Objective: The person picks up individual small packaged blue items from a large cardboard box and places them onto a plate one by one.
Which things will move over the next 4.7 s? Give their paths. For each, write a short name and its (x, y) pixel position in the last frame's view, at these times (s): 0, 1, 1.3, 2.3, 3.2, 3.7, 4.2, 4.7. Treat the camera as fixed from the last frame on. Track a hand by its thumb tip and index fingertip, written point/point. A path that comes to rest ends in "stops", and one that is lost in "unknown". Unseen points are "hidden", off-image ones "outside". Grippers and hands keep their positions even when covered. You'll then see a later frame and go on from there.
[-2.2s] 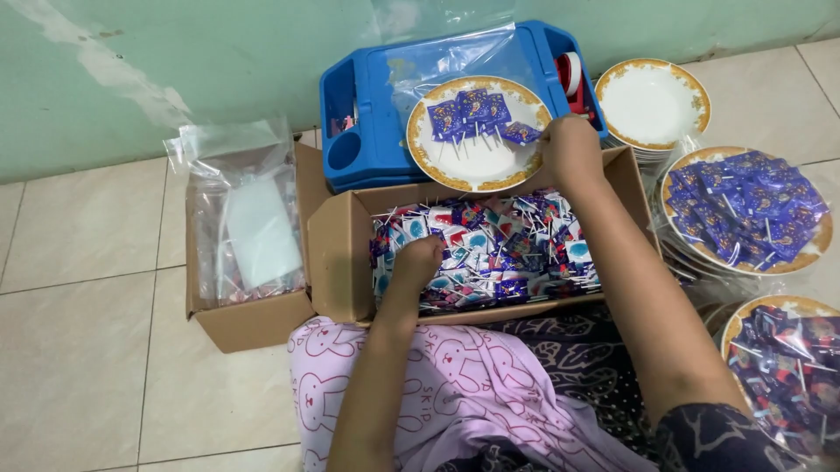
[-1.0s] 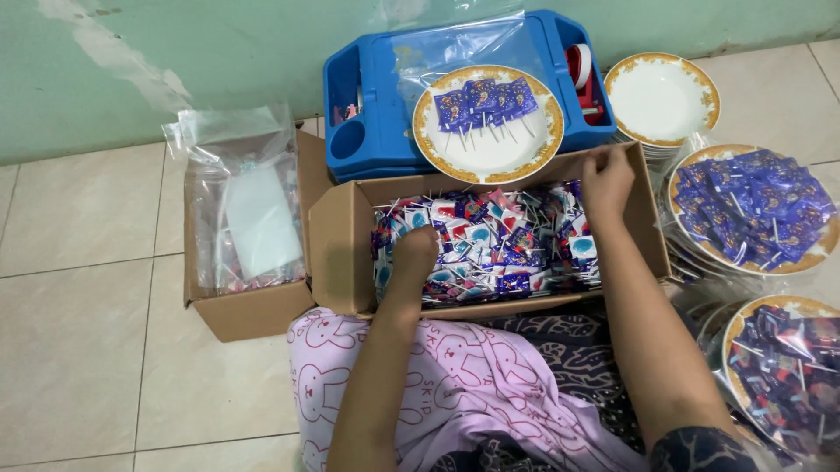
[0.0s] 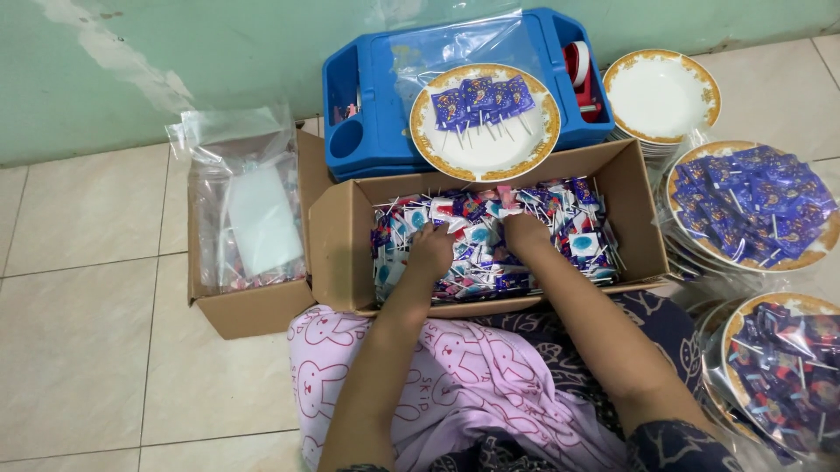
blue wrapped lollipop: hidden (463, 214) (448, 231) (487, 137) (516, 91) stops
blue wrapped lollipop: hidden hidden hidden hidden hidden (435, 204) (438, 208) (494, 157)
right hand: (512, 233)/(512, 232) (487, 225)/(488, 223) (478, 230)/(477, 229) (522, 143)/(521, 144) (526, 115)/(532, 108) (485, 201)/(489, 196) (469, 234)/(466, 229) (535, 165)/(534, 160)

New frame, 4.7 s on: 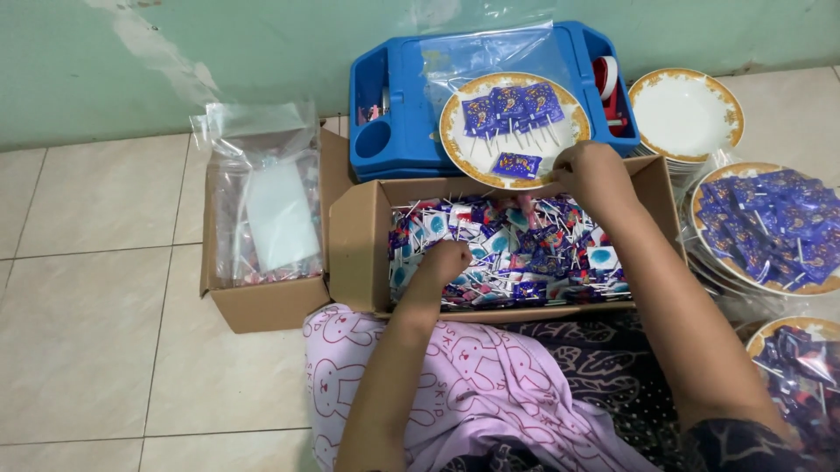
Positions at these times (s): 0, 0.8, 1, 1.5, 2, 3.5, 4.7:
blue wrapped lollipop: (516, 165) (515, 104) (512, 104) (514, 113) stops
blue wrapped lollipop: hidden hidden hidden hidden hidden (516, 227) (500, 216)
left hand: (467, 261)/(468, 265) (467, 259)/(467, 263) (467, 260)/(468, 263) (452, 244)/(451, 242) (450, 240)/(451, 233) (459, 234)/(453, 234) (471, 234)/(469, 230)
right hand: (556, 175)/(556, 171) (521, 133)/(523, 130) (503, 133)/(509, 128) (601, 178)/(606, 181) (566, 237)/(560, 234) (541, 233)/(541, 228) (531, 223)/(528, 219)

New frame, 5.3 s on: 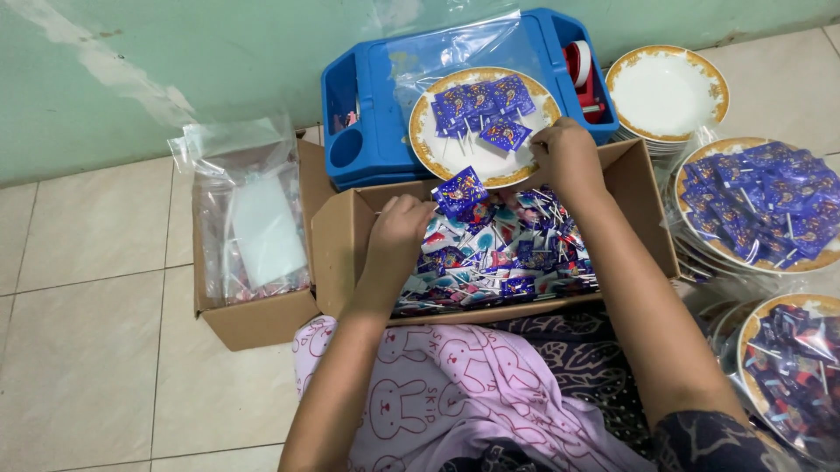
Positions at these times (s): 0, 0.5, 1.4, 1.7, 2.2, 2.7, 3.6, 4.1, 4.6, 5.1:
blue wrapped lollipop: (504, 132) (496, 105) (489, 97) (483, 95) stops
blue wrapped lollipop: (459, 193) (461, 164) (468, 148) (471, 137) (458, 112) (447, 105) stops
left hand: (435, 213)/(435, 210) (444, 186)/(441, 184) (457, 167)/(454, 165) (461, 157)/(461, 153) (458, 127)/(449, 110) (432, 180)/(432, 172) (421, 238)/(426, 233) (408, 230)/(409, 233) (433, 243)/(437, 240) (434, 237)/(435, 237)
right hand: (535, 147)/(534, 142) (515, 124)/(518, 118) (502, 111)/(503, 113) (501, 109)/(504, 109) (498, 114)/(501, 112) (575, 146)/(576, 142) (562, 213)/(555, 209) (528, 269)/(512, 256) (528, 230)/(522, 227) (519, 250)/(498, 218)

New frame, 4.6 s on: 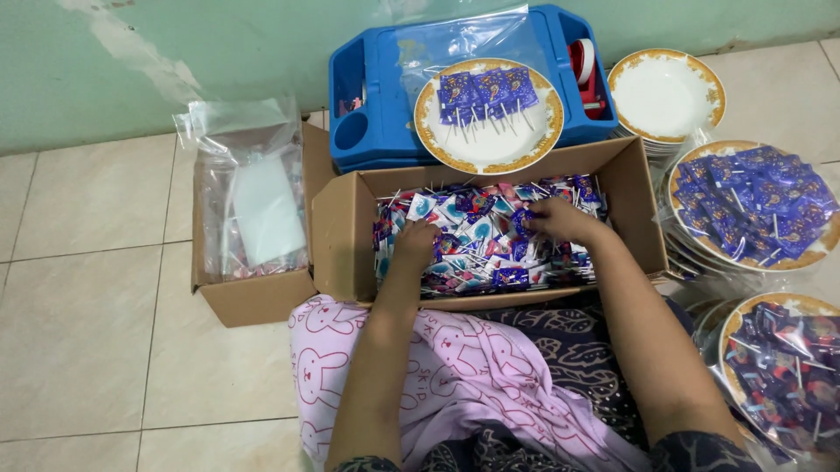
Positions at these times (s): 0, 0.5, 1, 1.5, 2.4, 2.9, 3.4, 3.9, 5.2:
blue wrapped lollipop: (524, 222) (513, 218) (541, 146) (526, 131) (521, 136) stops
blue wrapped lollipop: hidden hidden hidden hidden hidden hidden hidden (440, 228) (502, 143)
blue wrapped lollipop: hidden hidden hidden hidden (416, 219) (412, 204) (408, 198) (390, 194) (402, 198)
left hand: (435, 236)/(438, 233) (436, 230)/(437, 229) (432, 240)/(428, 240) (429, 207)/(425, 204) (425, 220)/(417, 215) (410, 206)/(403, 202) (403, 204)/(397, 202) (388, 202)/(379, 198) (398, 203)/(394, 199)
right hand: (530, 226)/(525, 223) (524, 243)/(504, 210) (547, 153)/(546, 140) (534, 144)/(533, 133) (531, 185)/(527, 182) (478, 242)/(471, 238) (430, 269)/(422, 264) (452, 233)/(446, 223) (506, 157)/(506, 154)

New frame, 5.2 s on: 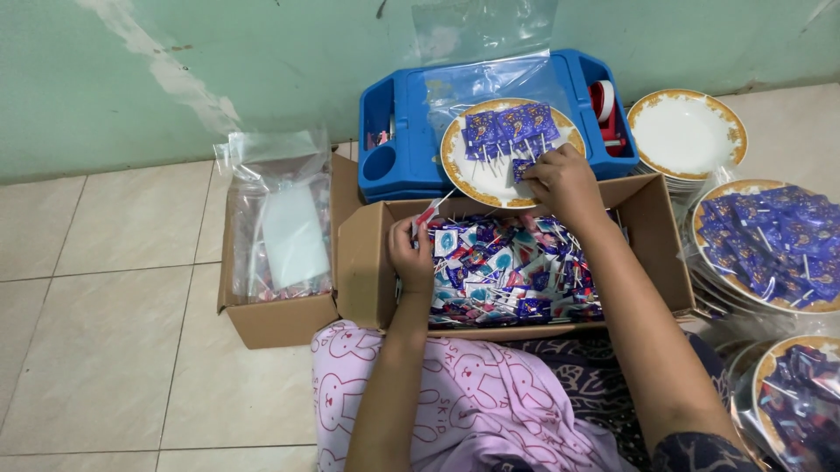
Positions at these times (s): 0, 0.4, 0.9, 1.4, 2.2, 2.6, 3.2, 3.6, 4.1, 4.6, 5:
blue wrapped lollipop: (424, 219) (430, 218) (500, 188) (508, 178) stops
blue wrapped lollipop: hidden hidden hidden hidden hidden hidden hidden hidden hidden (506, 275) (519, 237)
blue wrapped lollipop: hidden hidden hidden hidden hidden hidden hidden hidden hidden (491, 259) (478, 247)
left hand: (421, 223)/(417, 219) (427, 226)/(422, 222) (492, 199)/(499, 188) (492, 189)/(503, 180) (486, 183)/(495, 178) (437, 238)/(443, 232) (454, 253)/(461, 253) (464, 257)/(470, 257) (466, 259)/(470, 258) (490, 266)/(488, 249) (477, 251)/(471, 244)
right hand: (527, 182)/(526, 179) (531, 178)/(534, 172) (587, 198)/(587, 195) (581, 201)/(582, 199) (588, 206)/(591, 204) (582, 254)/(577, 251) (543, 263)/(543, 258) (545, 263)/(546, 258) (534, 258)/(534, 260) (508, 266)/(508, 262) (535, 232)/(533, 222)

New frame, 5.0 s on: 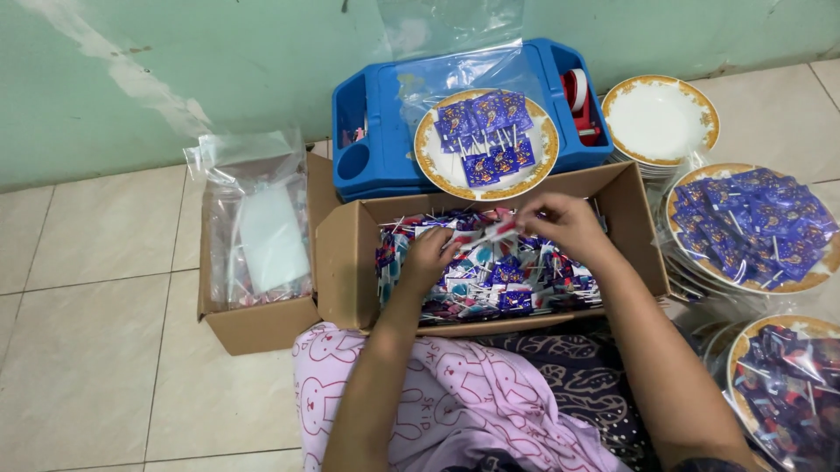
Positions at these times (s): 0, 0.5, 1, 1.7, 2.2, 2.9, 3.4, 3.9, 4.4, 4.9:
blue wrapped lollipop: (503, 229) (456, 173) (453, 157) (461, 165) stops
blue wrapped lollipop: (463, 241) (461, 243) (462, 244) (438, 231) (434, 223) (447, 175) (451, 164) (448, 157) stops
red lollipop in white-backed wrapper: hidden hidden hidden hidden hidden hidden (524, 252) (517, 243) (511, 227) (502, 236)
left hand: (462, 245)/(456, 239) (464, 245)/(460, 235) (466, 245)/(462, 236) (444, 229)/(436, 224) (438, 224)/(432, 222) (438, 189)/(446, 178) (466, 183)/(456, 171) (441, 217)/(445, 207) (492, 268)/(491, 255) (495, 269)/(487, 268)
right hand: (519, 224)/(516, 214) (461, 180)/(465, 181) (454, 174)/(453, 171) (532, 261)/(531, 253) (531, 259)/(522, 252) (536, 260)/(524, 256) (537, 261)/(523, 257) (533, 253)/(509, 229) (515, 241)/(506, 212) (496, 243)/(496, 234)

